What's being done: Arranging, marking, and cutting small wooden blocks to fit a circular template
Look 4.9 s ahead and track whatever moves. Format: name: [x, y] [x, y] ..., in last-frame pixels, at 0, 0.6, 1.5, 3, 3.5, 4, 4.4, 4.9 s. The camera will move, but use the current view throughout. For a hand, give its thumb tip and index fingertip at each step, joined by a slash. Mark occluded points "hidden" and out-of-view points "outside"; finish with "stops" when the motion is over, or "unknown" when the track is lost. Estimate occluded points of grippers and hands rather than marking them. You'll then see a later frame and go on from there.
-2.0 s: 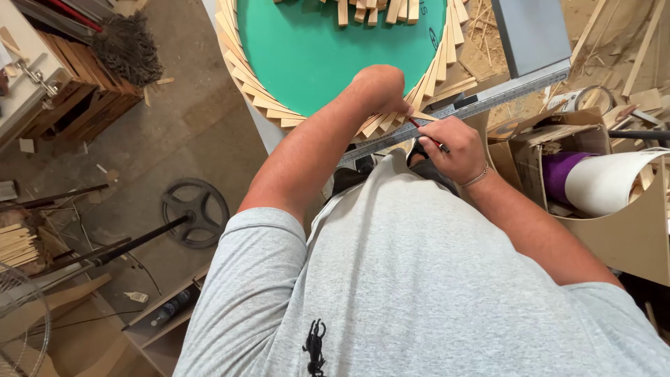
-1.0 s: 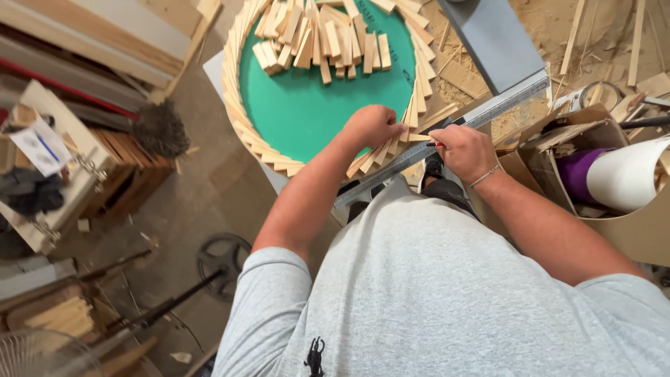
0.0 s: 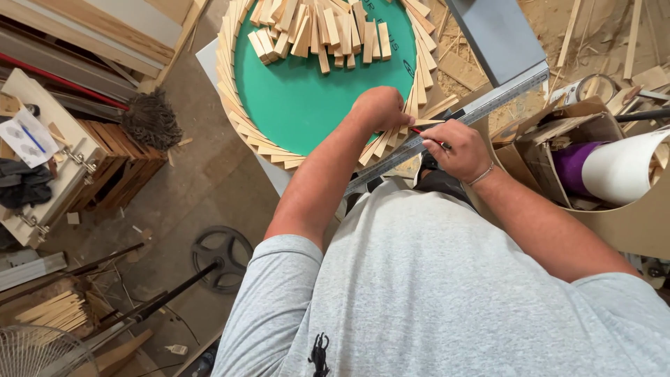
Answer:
small wooden wedge: [427, 123] [424, 122] [436, 108] [444, 97] [450, 88] [450, 89] [444, 91] [450, 77]
red and black pen: [429, 138] [433, 127] [448, 112] [463, 99] [468, 83] [465, 102] [460, 90] [469, 75]
left hand: [412, 120]/[396, 121] [409, 119]/[399, 118] [425, 108]/[406, 109] [439, 86]/[414, 100] [438, 93]/[419, 97] [436, 91]/[414, 97] [435, 92]/[413, 97] [424, 69]/[412, 91]
right hand: [423, 141]/[421, 136] [432, 128]/[435, 121] [447, 109]/[456, 105] [461, 97]/[461, 92] [463, 75]/[465, 78] [460, 108]/[456, 105] [457, 92]/[453, 81] [458, 74]/[454, 71]

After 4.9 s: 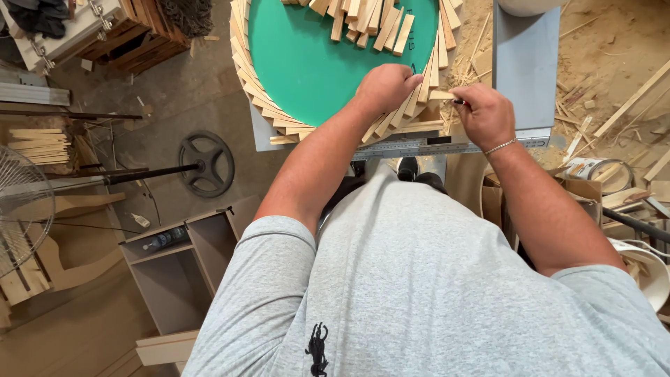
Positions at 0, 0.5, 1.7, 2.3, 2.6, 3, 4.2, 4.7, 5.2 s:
small wooden wedge: [442, 95] [442, 89] [443, 87] [466, 84] [482, 64] [483, 16] [450, 97] [415, 145] [380, 161]
red and black pen: [460, 102] [453, 96] [457, 91] [485, 92] [503, 73] [503, 27] [477, 105] [441, 151] [403, 167]
left hand: [421, 76]/[401, 92] [435, 86]/[410, 83] [435, 84]/[412, 82] [431, 97]/[416, 78] [424, 107]/[408, 90] [322, 93]/[296, 78] [257, 31]/[230, 7] [319, 95]/[281, 72] [356, 159]/[334, 120]
right hand: [451, 96]/[449, 92] [452, 90]/[449, 76] [453, 94]/[455, 80] [478, 94]/[478, 92] [488, 75]/[483, 77] [489, 24]/[482, 29] [462, 104]/[465, 113] [428, 150]/[428, 146] [393, 168]/[393, 160]

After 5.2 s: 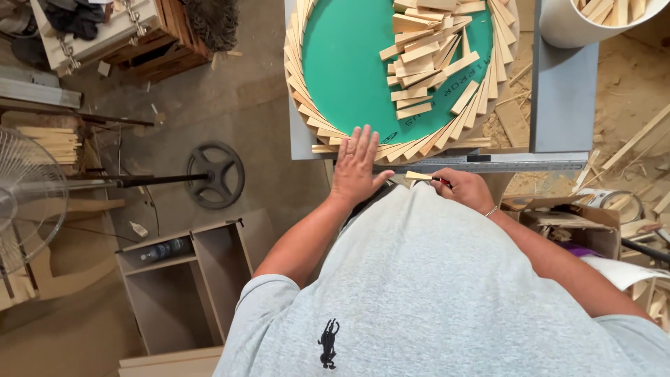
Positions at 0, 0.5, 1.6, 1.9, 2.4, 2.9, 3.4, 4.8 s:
small wooden wedge: [419, 176] [397, 179] [414, 168] [413, 168] [413, 167] [412, 168] [406, 167] [427, 163]
red and black pen: [443, 182] [416, 187] [423, 177] [424, 180] [423, 176] [399, 183] [398, 192] [435, 189]
left hand: [395, 173]/[376, 133] [378, 175]/[376, 142] [406, 163]/[408, 159] [402, 162]/[402, 162] [410, 161]/[402, 140] [411, 160]/[401, 143] [411, 159]/[401, 141] [416, 155]/[400, 143]
right hand: [432, 183]/[432, 176] [406, 189]/[413, 185] [417, 176]/[425, 179] [416, 179]/[420, 172] [417, 177]/[427, 179] [393, 194]/[392, 187] [390, 192]/[406, 189] [427, 186]/[421, 184]

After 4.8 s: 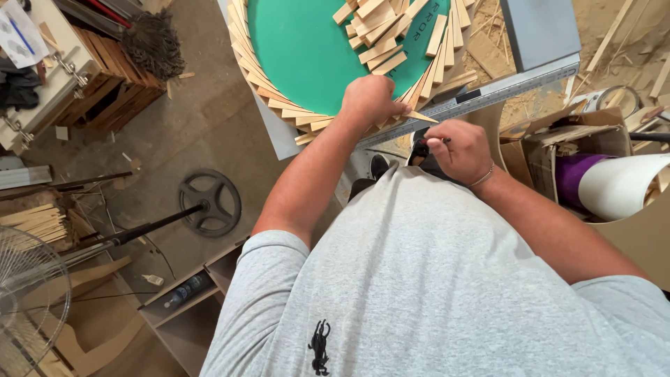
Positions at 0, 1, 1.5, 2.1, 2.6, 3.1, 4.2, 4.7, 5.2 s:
small wooden wedge: [421, 116] [415, 118] [415, 132] [414, 115] [415, 115] [421, 118] [413, 122] [427, 102] [433, 100]
red and black pen: [440, 139] [427, 126] [429, 143] [427, 128] [423, 126] [430, 134] [431, 130] [439, 113] [460, 111]
left hand: [406, 112]/[386, 105] [404, 113]/[384, 107] [387, 104]/[378, 109] [396, 115]/[384, 108] [411, 108]/[390, 99] [410, 108]/[391, 97] [411, 97]/[392, 101] [422, 83]/[393, 99] [424, 96]/[396, 96]
right hand: [430, 138]/[423, 139] [419, 126]/[421, 117] [426, 136]/[422, 131] [424, 118]/[428, 123] [428, 122]/[429, 124] [429, 137]/[425, 137] [430, 123]/[426, 124] [444, 100]/[441, 107] [453, 105]/[449, 107]

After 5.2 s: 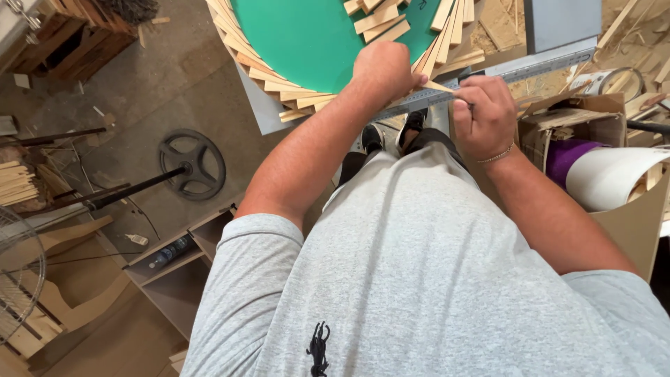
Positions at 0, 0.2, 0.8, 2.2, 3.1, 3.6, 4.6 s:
small wooden wedge: [438, 87] [438, 87] [440, 86] [455, 71] [446, 68] [462, 53] [473, 52]
red and black pen: [467, 105] [441, 112] [447, 112] [465, 85] [458, 77] [476, 63] [487, 66]
left hand: [428, 79]/[397, 76] [427, 78]/[398, 80] [428, 78]/[399, 82] [446, 63]/[419, 63] [447, 62]/[421, 62] [457, 38]/[425, 52] [456, 47]/[430, 53]
right hand: [460, 98]/[455, 98] [435, 116]/[433, 111] [437, 103]/[448, 101] [462, 90]/[457, 87] [463, 79]/[461, 67] [479, 49]/[475, 51] [482, 71]/[477, 67]

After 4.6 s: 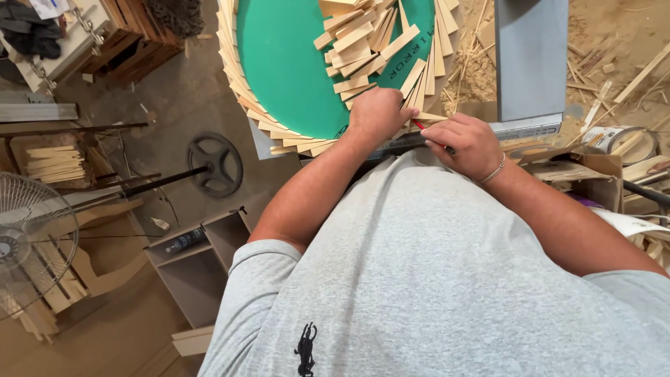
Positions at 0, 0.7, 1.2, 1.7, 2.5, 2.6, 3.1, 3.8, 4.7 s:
small wooden wedge: [431, 117] [430, 118] [436, 108] [435, 96] [438, 96] [437, 98] [406, 92] [387, 77] [377, 101]
red and black pen: [431, 136] [449, 123] [453, 113] [449, 108] [455, 103] [456, 106] [426, 91] [394, 85] [390, 102]
left hand: [416, 112]/[395, 113] [417, 114]/[396, 117] [412, 110]/[387, 111] [427, 97]/[402, 86] [427, 94]/[404, 86] [420, 95]/[396, 93] [345, 135]/[336, 145] [330, 152]/[325, 165] [329, 160]/[325, 172]
right hand: [426, 140]/[423, 135] [447, 119]/[448, 112] [453, 110]/[449, 105] [448, 98]/[449, 93] [454, 96]/[454, 93] [456, 99]/[455, 97] [429, 87]/[425, 85] [391, 88]/[393, 78] [382, 109]/[388, 100]

